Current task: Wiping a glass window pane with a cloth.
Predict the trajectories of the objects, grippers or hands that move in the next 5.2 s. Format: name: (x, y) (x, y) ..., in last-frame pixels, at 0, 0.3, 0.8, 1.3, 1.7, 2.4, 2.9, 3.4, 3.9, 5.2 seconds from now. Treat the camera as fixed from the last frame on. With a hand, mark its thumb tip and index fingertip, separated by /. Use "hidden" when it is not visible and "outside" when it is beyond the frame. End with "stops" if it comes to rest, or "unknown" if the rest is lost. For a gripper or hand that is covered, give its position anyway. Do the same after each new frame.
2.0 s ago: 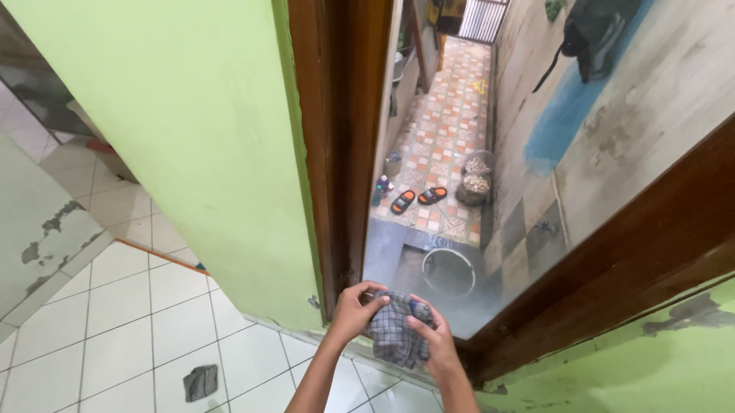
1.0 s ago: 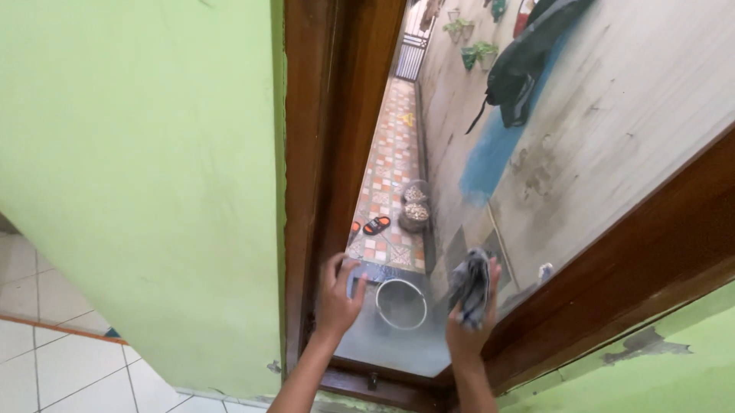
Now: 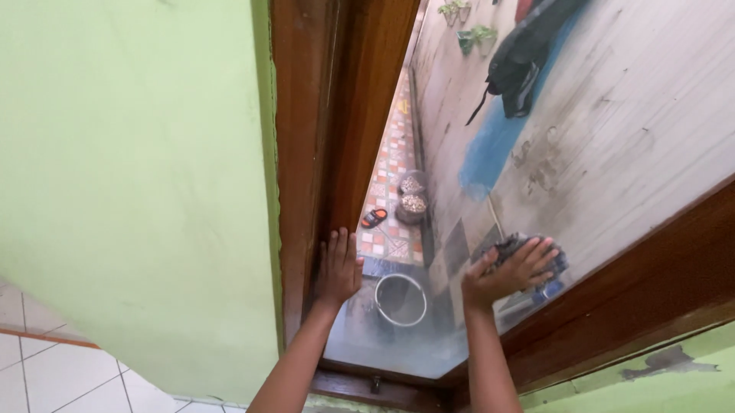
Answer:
grey checked cloth with blue stripe: (528, 259) (409, 253) (549, 255) (438, 267) (542, 234) (504, 267) (391, 210) (506, 234) (398, 250) (479, 252)
left hand: (359, 263)/(351, 239) (364, 265)/(355, 239) (368, 266)/(354, 239) (368, 265)/(358, 239) (367, 264)/(354, 240) (346, 265)/(343, 242) (355, 272)/(336, 249) (358, 279)/(334, 252) (359, 283)/(336, 255) (358, 286)/(334, 256)
right hand: (495, 248)/(537, 237) (382, 265)/(400, 240) (535, 250)/(572, 238) (414, 267)/(430, 247) (548, 231)/(583, 225) (502, 267)/(537, 259) (374, 220)/(379, 202) (490, 236)/(515, 219) (377, 260)/(388, 243) (455, 251)/(502, 247)

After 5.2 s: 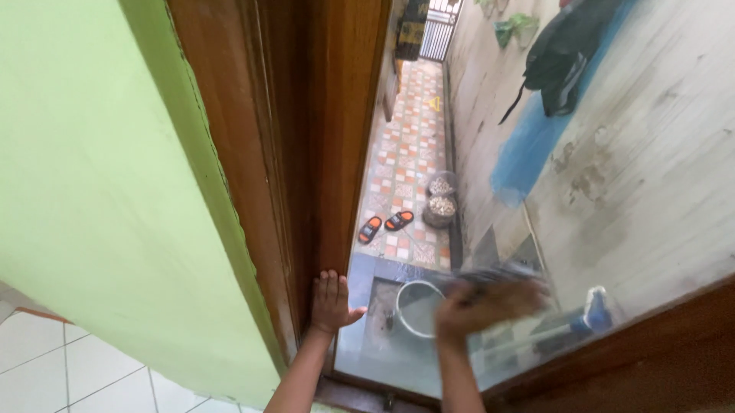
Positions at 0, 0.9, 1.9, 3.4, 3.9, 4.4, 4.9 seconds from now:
grey checked cloth with blue stripe: (496, 283) (444, 288) (434, 326) (451, 286) (544, 316) (411, 244) (528, 240)
left hand: (367, 306)/(342, 274) (364, 303)/(342, 276) (355, 299)/(343, 277) (367, 299)/(346, 270) (367, 294)/(356, 265) (357, 290)/(337, 261) (345, 214)/(316, 175)
right hand: (468, 281)/(524, 279) (417, 288)/(455, 275) (411, 333)/(429, 316) (422, 289)/(458, 271) (525, 314)/(579, 310) (395, 257)/(401, 230) (494, 238)/(556, 219)

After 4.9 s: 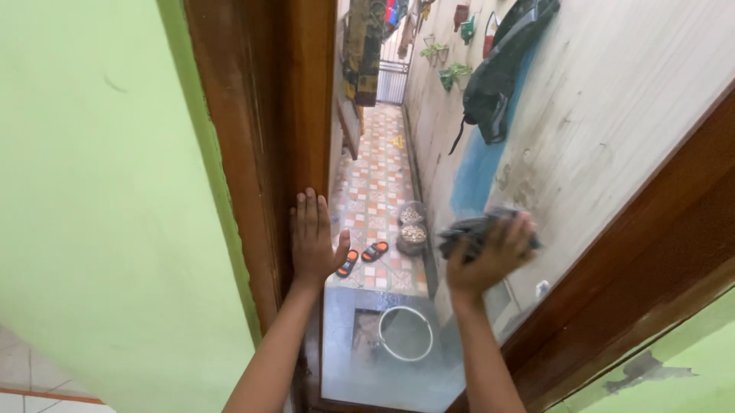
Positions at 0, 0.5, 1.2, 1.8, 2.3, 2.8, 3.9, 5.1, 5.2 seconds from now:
grey checked cloth with blue stripe: (488, 233) (437, 336) outside outside outside (486, 402) (432, 357) (404, 372) (423, 372)
left hand: (343, 228)/(319, 197) (342, 332)/(328, 294) outside outside outside outside (333, 372)/(317, 373) (335, 377)/(320, 378) (337, 382)/(321, 382)
right hand: (464, 235)/(506, 214) (435, 347)/(423, 330) outside outside outside (485, 396)/(490, 395) (407, 368)/(420, 349) (395, 388)/(400, 365) (418, 386)/(422, 366)

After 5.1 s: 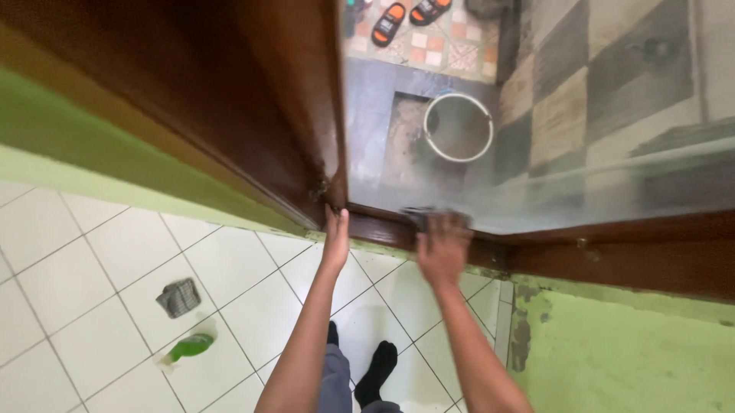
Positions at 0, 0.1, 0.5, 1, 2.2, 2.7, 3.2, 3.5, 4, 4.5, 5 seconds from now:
grey checked cloth with blue stripe: (436, 219) (462, 224) (446, 183) (426, 218) (371, 237) (426, 235) (488, 249) (452, 245) (459, 259) (440, 294) (422, 303)
left hand: (343, 210)/(326, 203) (345, 216)/(326, 208) (353, 249)/(330, 234) (354, 261)/(334, 241) (345, 273)/(331, 259) (378, 268)/(373, 247) (395, 261)/(392, 232) (392, 264)/(389, 238) (390, 275)/(385, 255) (361, 281)/(354, 266) (348, 301)/(342, 285)
right hand: (420, 234)/(433, 210) (450, 238)/(464, 217) (415, 186)/(449, 176) (430, 220)/(410, 202) (378, 255)/(362, 233) (437, 256)/(418, 230) (480, 265)/(484, 239) (455, 265)/(446, 238) (461, 266)/(466, 251) (441, 289)/(445, 286) (428, 300)/(427, 297)

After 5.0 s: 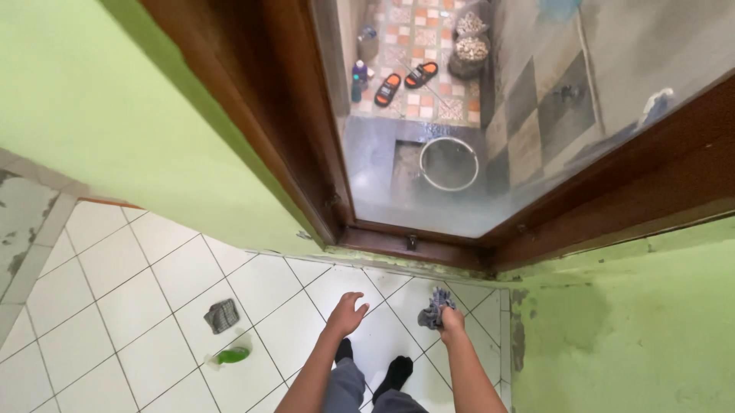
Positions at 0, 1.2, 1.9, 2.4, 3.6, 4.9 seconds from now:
grey checked cloth with blue stripe: (435, 309) (439, 267) (439, 267) (439, 267) (439, 267) hidden
black and white checked cloth: (222, 315) (222, 315) (222, 315) (222, 315) (220, 270) (78, 335)
left hand: (368, 305)/(362, 294) (203, 361)/(189, 356) (157, 407)/(148, 403) (159, 380)/(152, 377) (185, 306)/(180, 303) (42, 345)/(59, 328)
right hand: (440, 305)/(440, 304) (254, 330)/(245, 298) (204, 327)/(195, 305) (198, 325)/(192, 308) (222, 273)/(223, 272) (79, 326)/(87, 316)

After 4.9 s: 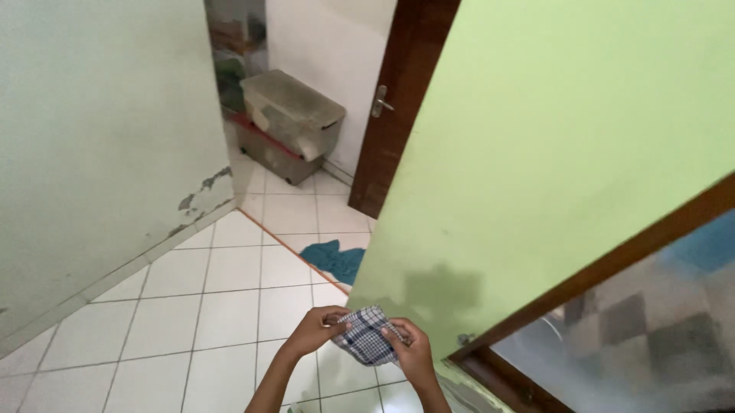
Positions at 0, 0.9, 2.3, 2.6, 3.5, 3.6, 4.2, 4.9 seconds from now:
black and white checked cloth: (367, 335) outside outside outside outside outside outside outside
left hand: (351, 329)/(355, 321) (606, 357)/(595, 379) outside outside outside outside outside outside
right hand: (383, 330)/(382, 325) outside outside outside outside outside outside outside

